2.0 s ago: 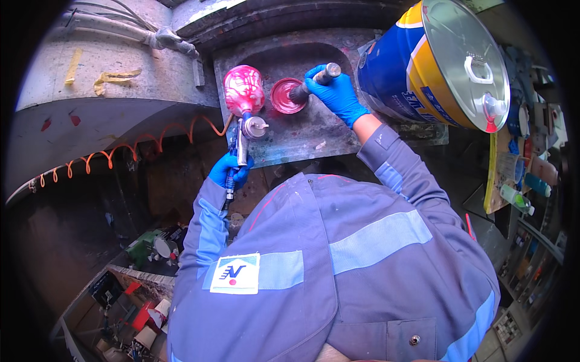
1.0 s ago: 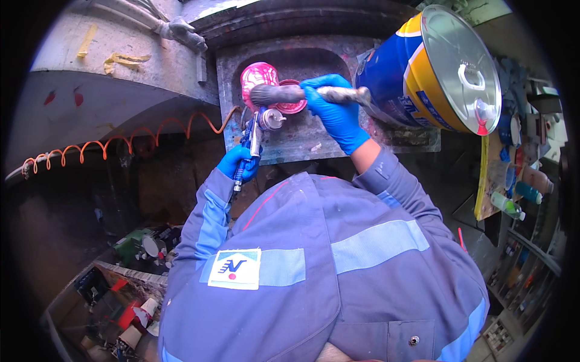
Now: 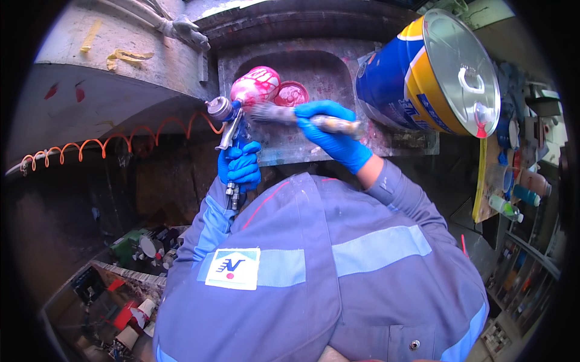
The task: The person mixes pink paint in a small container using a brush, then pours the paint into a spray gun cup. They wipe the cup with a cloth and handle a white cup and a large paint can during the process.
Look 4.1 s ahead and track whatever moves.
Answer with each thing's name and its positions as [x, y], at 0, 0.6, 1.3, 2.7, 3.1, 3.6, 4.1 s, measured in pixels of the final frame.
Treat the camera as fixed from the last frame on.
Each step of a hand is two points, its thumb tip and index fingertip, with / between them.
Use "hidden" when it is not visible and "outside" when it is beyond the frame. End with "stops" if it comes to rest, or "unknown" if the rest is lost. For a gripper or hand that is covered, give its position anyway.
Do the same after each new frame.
blue spray gun with pink cup: [239, 110] [244, 112] [234, 117] [235, 122] [238, 119] stops
round wooden-handled brush: [306, 119] [315, 99] [336, 86] [300, 103] [308, 93] [328, 106] [331, 106]
left hand: [238, 150]/[242, 151] [236, 153]/[248, 153] [231, 158]/[244, 164] [233, 153]/[240, 162] stops
right hand: [301, 121]/[302, 113] [309, 95]/[310, 90] [338, 83]/[336, 82] [297, 101]/[296, 95] [302, 94]/[306, 87] [317, 108]/[320, 100] [325, 108]/[328, 101]

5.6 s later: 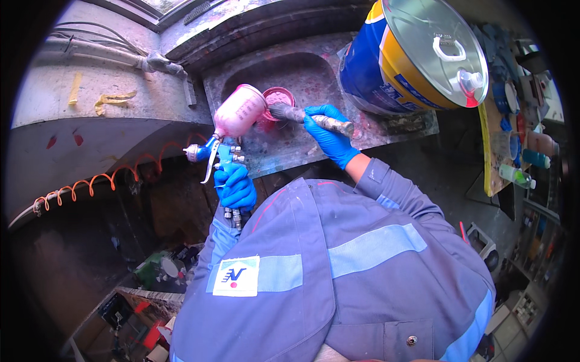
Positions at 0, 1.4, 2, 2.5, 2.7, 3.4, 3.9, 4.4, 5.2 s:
blue spray gun with pink cup: [224, 138] [236, 143] [227, 141] [239, 146] [236, 143] [242, 147] [241, 151] [221, 143] [236, 150]
round wooden-handled brush: [310, 119] [321, 90] [321, 97] [315, 82] [306, 94] [296, 99] [298, 85] [297, 105] [311, 98]
left hand: [226, 174]/[239, 186] [230, 182]/[234, 190] [227, 181]/[232, 189] [227, 186]/[227, 190] [224, 184]/[226, 190] [226, 189]/[224, 191] [217, 189]/[215, 195] [218, 176]/[211, 170] [210, 175]/[201, 151]
right hand: [306, 120]/[309, 112] [321, 87]/[317, 85] [320, 89]/[317, 88] [315, 80]/[310, 76] [307, 91]/[304, 88] [296, 94]/[296, 89] [295, 83]/[296, 81] [290, 107]/[292, 102] [305, 96]/[304, 92]

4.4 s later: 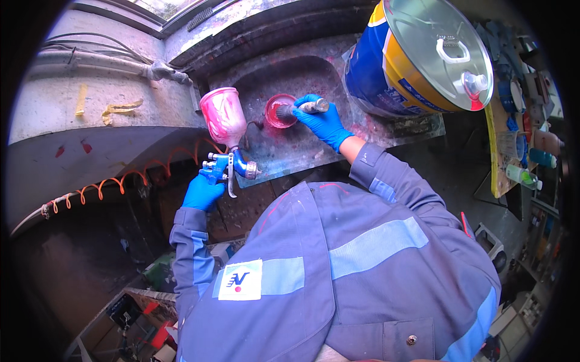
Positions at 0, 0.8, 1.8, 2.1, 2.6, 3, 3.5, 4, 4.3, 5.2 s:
blue spray gun with pink cup: [228, 148] [243, 155] [241, 152] [244, 152] [238, 146] [238, 141] [247, 139] [243, 139] [240, 142] [238, 145]
round wooden-handled brush: [303, 110] [317, 103] [314, 99] [310, 99] [318, 102] [296, 119] [292, 124] [280, 112] [277, 115] [287, 101]
left hand: [226, 180]/[219, 174] [218, 180]/[209, 156] [218, 179]/[207, 158] [223, 182]/[217, 163] [219, 177]/[205, 154] [208, 164]/[193, 136] [217, 146]/[206, 127] [219, 140]/[210, 127] [218, 144]/[209, 135] [216, 152]/[208, 137]
right hand: [296, 111]/[298, 106] [310, 100]/[309, 97] [310, 100]/[310, 95] [318, 95]/[313, 91] [312, 97]/[311, 95] [294, 124]/[290, 117] [281, 127]/[282, 119] [278, 107]/[279, 102] [271, 112]/[272, 108] [279, 100]/[280, 97]

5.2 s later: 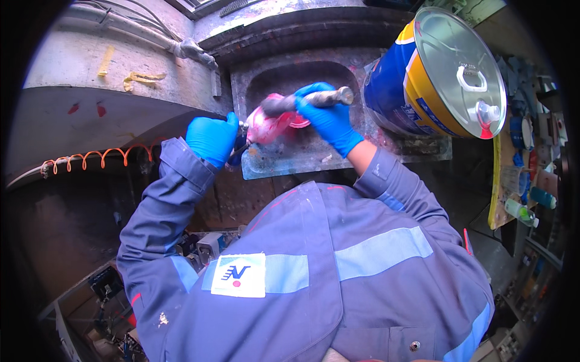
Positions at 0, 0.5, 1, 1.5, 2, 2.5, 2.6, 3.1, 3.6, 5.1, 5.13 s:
blue spray gun with pink cup: [251, 136] [252, 136] [250, 135] [245, 141] [243, 141] [249, 135] [247, 136] [251, 141] [252, 142] [236, 130] [237, 130]
round wooden-handled brush: [306, 101] [319, 101] [317, 112] [332, 108] [317, 113] [317, 96] [328, 95] [331, 97] [334, 95] [348, 122] [351, 123]
left hand: [228, 138]/[223, 123] [229, 132]/[227, 116] [219, 137]/[222, 114] [215, 144]/[217, 119] [211, 152]/[214, 123] [224, 138]/[228, 113] [222, 139]/[226, 113] [219, 154]/[219, 124] [227, 164]/[226, 141] [234, 164]/[266, 162] [236, 164]/[265, 162]
right hand: [299, 99]/[300, 96] [311, 102]/[312, 102] [315, 111]/[316, 106] [322, 110]/[323, 104] [311, 113]/[315, 109] [309, 96]/[311, 93] [317, 94]/[319, 92] [334, 98]/[333, 94] [342, 94]/[339, 89] [343, 118]/[345, 112] [346, 119]/[349, 113]

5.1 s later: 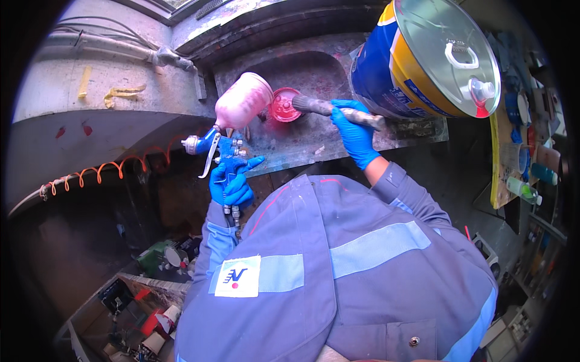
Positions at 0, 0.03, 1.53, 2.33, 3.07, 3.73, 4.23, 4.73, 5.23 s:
blue spray gun with pink cup: [225, 131] [225, 131] [327, 79] [302, 87] [302, 87] [302, 87] [297, 84] [314, 80] [315, 79]
round wooden-handled brush: [337, 111] [340, 112] [412, 170] [389, 145] [394, 146] [340, 129] [286, 63] [301, 48] [331, 34]
round pink cup lid: [286, 105] [286, 105] [286, 105] [272, 96] [265, 93] [279, 105] [274, 102] [266, 101] [275, 98]
left hand: [225, 165]/[257, 160] [227, 166]/[256, 161] [332, 117]/[319, 93] [275, 112]/[267, 109] [263, 102]/[267, 110] [272, 111]/[267, 113] [271, 111]/[267, 116] [271, 112]/[268, 115] [274, 108]/[270, 106]
right hand: [331, 108]/[333, 101] [334, 108]/[337, 102] [411, 182]/[418, 173] [388, 154]/[393, 141] [391, 152]/[396, 140] [336, 133]/[335, 123] [288, 69]/[282, 56] [308, 53]/[307, 48] [320, 41]/[327, 37]

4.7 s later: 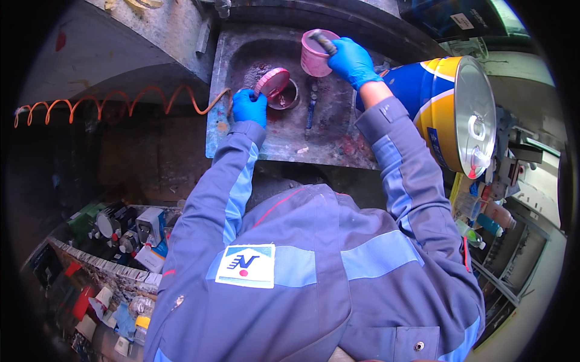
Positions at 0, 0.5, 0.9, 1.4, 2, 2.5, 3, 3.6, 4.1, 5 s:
blue spray gun with pink cup: [315, 79] [326, 80] [343, 86] stops
round wooden-handled brush: [326, 45] [370, 49] [412, 150] [402, 194] [414, 244] [418, 252] [412, 256] [378, 275] [361, 266] [400, 263]
round pink cup lid: [272, 83] [281, 84] [273, 83] [361, 128] [425, 216] [435, 232] [431, 236] [396, 264] [378, 258] [415, 246]
large blue and yellow can: [435, 110] [435, 110] [435, 110] [435, 110] [435, 110] [440, 105] [452, 125] [421, 212] [409, 199] [444, 121]
left hand: [263, 95]/[257, 96] [267, 92]/[262, 88] [263, 91]/[259, 93] [343, 102]/[331, 107] [471, 140]/[489, 125] [476, 134]/[477, 112] [491, 137]/[491, 138] [437, 247]/[435, 239] [402, 251]/[400, 247] [486, 136]/[483, 127]
right hand: [331, 53]/[331, 48] [357, 51]/[361, 49] [398, 134]/[399, 120] [400, 169]/[401, 157] [429, 228]/[427, 225] [431, 241]/[428, 236] [425, 245]/[423, 241] [391, 266]/[388, 262] [374, 257]/[372, 254] [413, 252]/[412, 246]

